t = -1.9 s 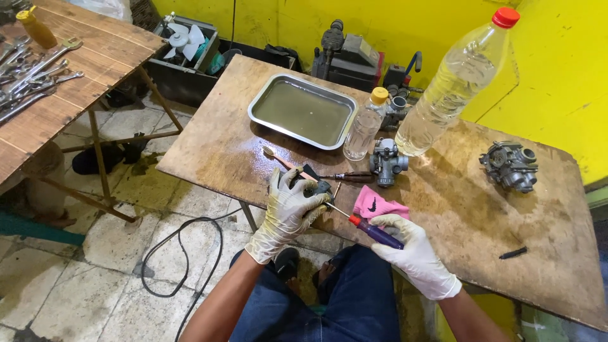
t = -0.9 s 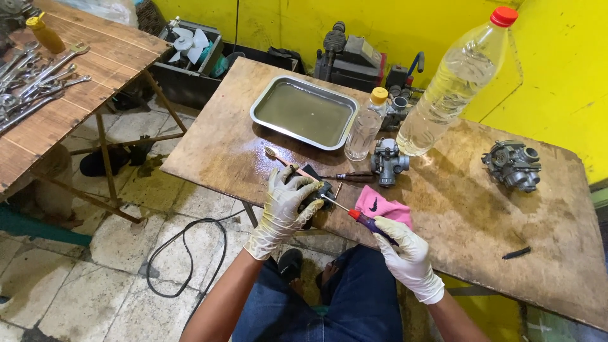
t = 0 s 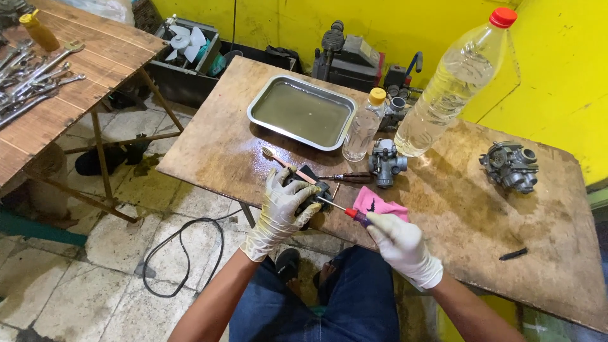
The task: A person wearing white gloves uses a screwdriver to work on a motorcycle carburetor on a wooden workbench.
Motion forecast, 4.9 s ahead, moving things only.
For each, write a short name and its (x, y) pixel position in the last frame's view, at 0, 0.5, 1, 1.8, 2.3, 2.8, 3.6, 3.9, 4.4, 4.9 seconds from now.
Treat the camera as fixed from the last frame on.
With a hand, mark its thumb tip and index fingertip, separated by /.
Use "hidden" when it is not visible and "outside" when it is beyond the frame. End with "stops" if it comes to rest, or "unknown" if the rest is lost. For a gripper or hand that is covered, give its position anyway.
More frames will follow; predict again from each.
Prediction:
screwdriver with purple and red handle: (359, 218) (360, 217) (363, 214) (361, 204) (361, 204) (361, 205) (361, 204) (362, 205) (360, 206) (357, 212)
right hand: (369, 227)/(366, 215) (371, 227)/(372, 219) (376, 226)/(380, 212) (389, 210)/(391, 196) (386, 210)/(395, 196) (385, 208)/(386, 202) (381, 209)/(391, 201) (381, 210)/(389, 202) (380, 214)/(384, 206) (378, 223)/(372, 212)

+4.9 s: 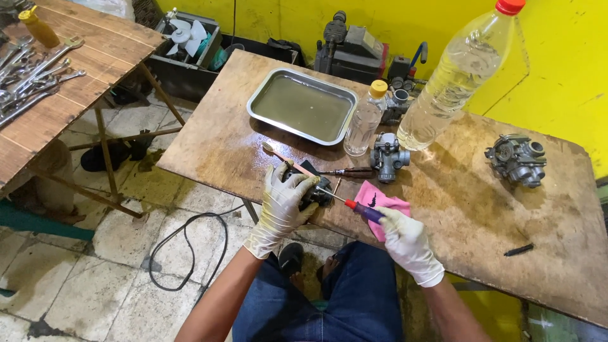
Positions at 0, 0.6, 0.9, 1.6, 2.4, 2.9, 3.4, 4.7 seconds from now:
right hand: (379, 220)/(373, 208) (372, 219)/(374, 200) (371, 212)/(367, 209) (363, 218)/(362, 204) (374, 216)/(363, 203) (372, 224)/(368, 209) (376, 222)/(372, 206) (366, 222)/(369, 205)

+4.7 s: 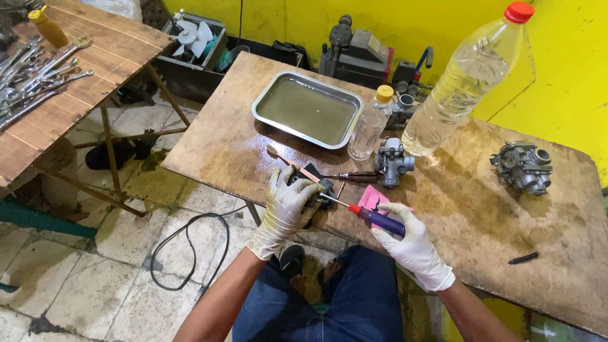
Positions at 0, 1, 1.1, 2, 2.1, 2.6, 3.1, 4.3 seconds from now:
right hand: (369, 226)/(372, 210) (368, 234)/(369, 213) (373, 227)/(371, 211) (373, 221)/(376, 211) (374, 228)/(379, 215) (381, 236)/(369, 224) (383, 235)/(368, 225) (377, 224)/(384, 201)

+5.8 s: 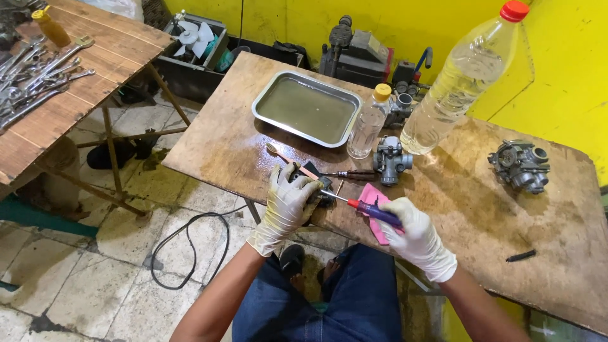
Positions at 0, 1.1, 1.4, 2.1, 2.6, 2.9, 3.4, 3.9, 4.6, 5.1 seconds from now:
screwdriver with purple and red handle: (362, 206) (362, 209) (362, 211) (361, 213) (368, 211) (361, 231) (359, 228) (358, 228) (363, 220) (365, 215)
right hand: (376, 221)/(378, 207) (363, 222)/(366, 203) (369, 219)/(368, 207) (364, 223)/(362, 210) (369, 224)/(369, 209) (366, 239)/(363, 225) (361, 236)/(358, 221) (361, 236)/(358, 221) (363, 229)/(374, 213) (390, 226)/(396, 209)

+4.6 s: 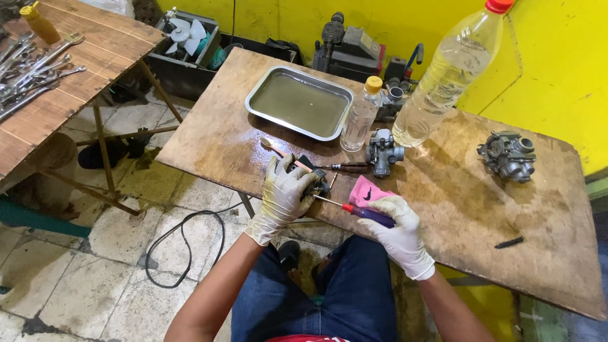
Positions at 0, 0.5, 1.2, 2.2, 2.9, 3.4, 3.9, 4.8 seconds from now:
right hand: (356, 219)/(367, 203) (382, 214)/(388, 198) (380, 223)/(378, 210) (376, 216)/(380, 215) (378, 216)/(382, 215) (375, 219)/(380, 213) (376, 220)/(380, 209) (380, 211)/(381, 207)

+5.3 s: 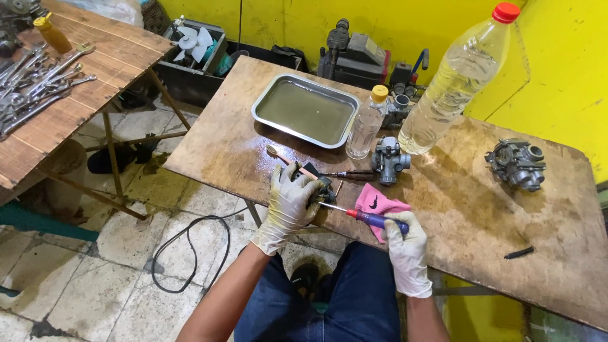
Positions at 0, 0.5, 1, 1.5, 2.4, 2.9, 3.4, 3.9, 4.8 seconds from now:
right hand: (388, 221)/(388, 219) (384, 229)/(388, 217) (378, 224)/(386, 217) (385, 228)/(389, 217) (382, 233)/(389, 218) (383, 229)/(388, 222) (386, 228)/(387, 224) (382, 227)/(390, 213) (394, 228)/(398, 213)

